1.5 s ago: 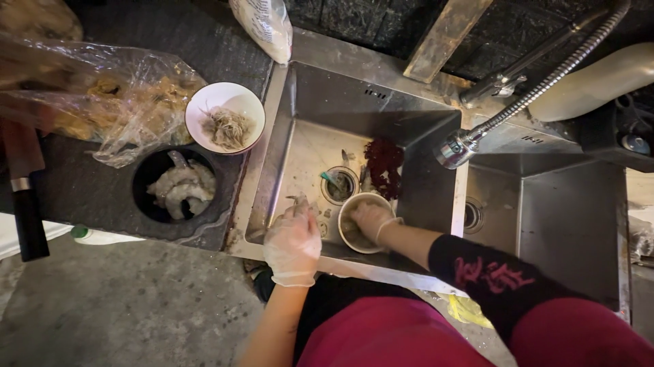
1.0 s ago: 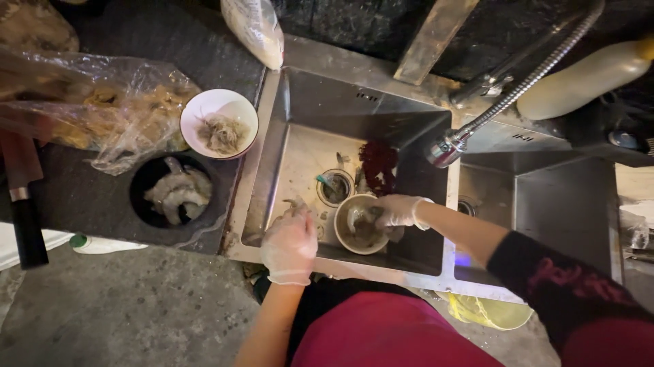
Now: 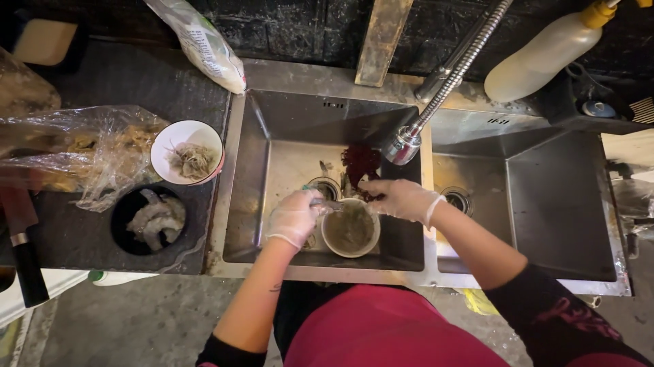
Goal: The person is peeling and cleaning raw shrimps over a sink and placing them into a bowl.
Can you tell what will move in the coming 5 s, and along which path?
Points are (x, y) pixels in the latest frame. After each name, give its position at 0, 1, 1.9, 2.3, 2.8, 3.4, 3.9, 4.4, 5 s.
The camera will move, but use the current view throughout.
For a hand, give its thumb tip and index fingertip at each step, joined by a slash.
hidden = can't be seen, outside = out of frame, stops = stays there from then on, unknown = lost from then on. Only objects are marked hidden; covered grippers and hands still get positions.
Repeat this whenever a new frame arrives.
raw grey shrimp: (329, 205) (352, 205) (349, 204) (354, 209) (347, 208) (349, 205) (339, 208) stops
left hand: (324, 212)/(326, 205) (345, 214)/(347, 204) (346, 213)/(331, 181) (352, 221)/(339, 191) (341, 223)/(329, 192) (352, 217)/(332, 194) (341, 209)/(342, 201) (340, 215)/(343, 207) (342, 219)/(347, 210)
right hand: (368, 208)/(359, 187) (361, 196)/(358, 195) (352, 193)/(339, 194) (348, 200)/(339, 205) (358, 188)/(355, 202) (357, 183)/(346, 191) (344, 215)/(346, 203) (345, 221)/(350, 214) (348, 220)/(349, 216)

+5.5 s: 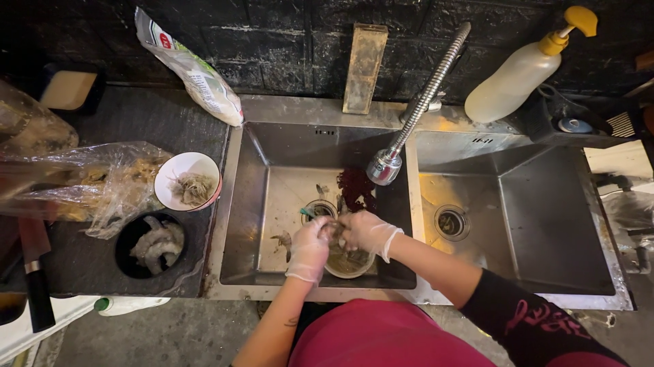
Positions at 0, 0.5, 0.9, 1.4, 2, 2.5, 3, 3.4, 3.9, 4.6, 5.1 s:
raw grey shrimp: (334, 227) (335, 227) (321, 214) (326, 219) (321, 213) (325, 214) (334, 210) (335, 210) (339, 207) (353, 213) (353, 213)
left hand: (330, 232)/(338, 226) (334, 228)/(339, 221) (319, 215)/(323, 207) (321, 224)/(328, 214) (313, 211)/(317, 203) (314, 215)/(314, 204) (328, 221)/(323, 216) (324, 216)/(318, 213) (305, 203)/(310, 216) (342, 224)/(347, 206) (341, 216)/(350, 207)
right hand: (342, 238)/(346, 241) (342, 230)/(333, 228) (354, 242)/(360, 236) (333, 223)/(342, 219) (351, 234)/(356, 233) (353, 223)/(341, 209) (336, 217)/(341, 211) (337, 219)/(341, 214) (334, 215)/(337, 213) (340, 219)/(340, 217) (343, 230)/(339, 224)

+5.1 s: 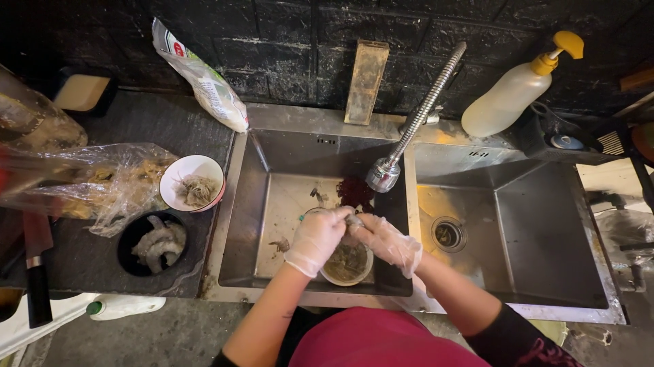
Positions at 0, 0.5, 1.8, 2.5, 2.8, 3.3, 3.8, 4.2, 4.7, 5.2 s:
raw grey shrimp: (354, 220) (359, 218) (356, 217) (340, 222) (316, 227) (270, 215) (256, 208) (215, 226) hidden hidden
left hand: (342, 222)/(351, 214) (353, 229)/(354, 214) (350, 224)/(355, 209) (338, 228)/(340, 217) (311, 231)/(313, 221) (275, 217)/(269, 201) (248, 208)/(251, 200) (216, 213)/(230, 209) (158, 236)/(150, 217) (182, 238)/(181, 215)
right hand: (344, 236)/(340, 230) (355, 230)/(346, 226) (356, 225)/(353, 235) (342, 235)/(347, 229) (324, 238)/(320, 227) (277, 217)/(274, 203) (263, 212)/(256, 198) (245, 188)/(227, 182) (220, 149)/(221, 139) (331, 273)/(330, 245)

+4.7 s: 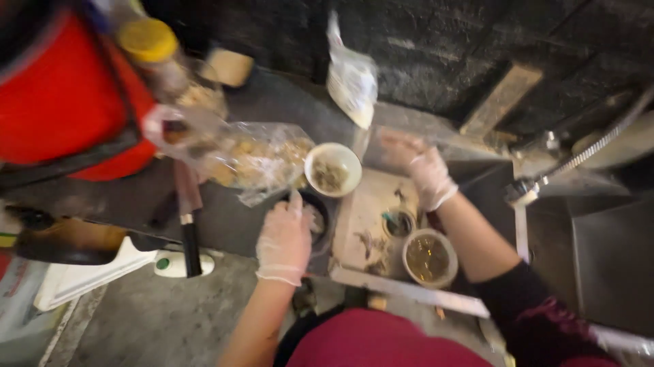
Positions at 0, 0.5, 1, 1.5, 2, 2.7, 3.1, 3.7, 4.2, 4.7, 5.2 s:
raw grey shrimp: hidden hidden hidden (455, 242) (458, 237) (431, 233) (436, 232) (440, 239) (438, 242) (422, 244) (438, 237)
left hand: (305, 214)/(295, 195) (333, 220)/(331, 198) (340, 234)/(340, 215) (364, 234)/(367, 214) (461, 249)/(450, 236) (441, 234)/(432, 231) (441, 231)/(430, 222) (449, 241)/(448, 233) (450, 247)/(450, 240) (425, 248)/(425, 240) (437, 243)/(430, 233)
right hand: (386, 145)/(379, 135) (417, 271)/(412, 245) (425, 259)/(409, 250) (455, 255)/(457, 253) (457, 263)/(451, 252) (454, 258)/(442, 245) (463, 253)/(450, 237) (437, 258)/(444, 250) (442, 239)/(435, 235) (459, 226)/(452, 225) (459, 252)/(452, 245)

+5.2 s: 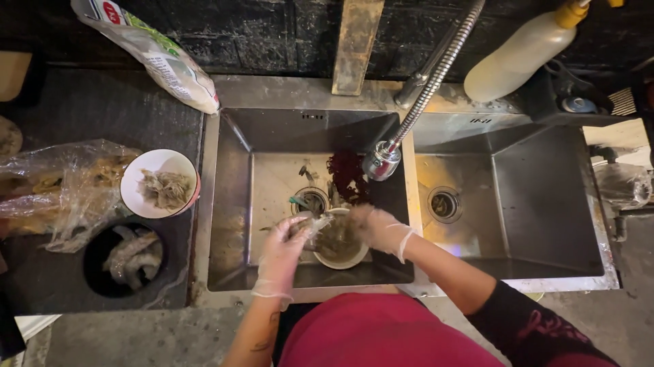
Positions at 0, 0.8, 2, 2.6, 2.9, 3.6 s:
raw grey shrimp: (317, 224) (330, 221) (323, 234) (337, 211) (338, 209) (323, 202)
left hand: (314, 233)/(310, 221) (337, 230)/(330, 223) (330, 237)/(323, 226) (335, 211)/(339, 200) (334, 216)/(342, 205) (317, 211)/(325, 195)
right hand: (350, 231)/(345, 224) (329, 217)/(327, 216) (348, 231)/(352, 214) (341, 219)/(355, 216) (356, 215)/(353, 213) (357, 221)/(364, 220)

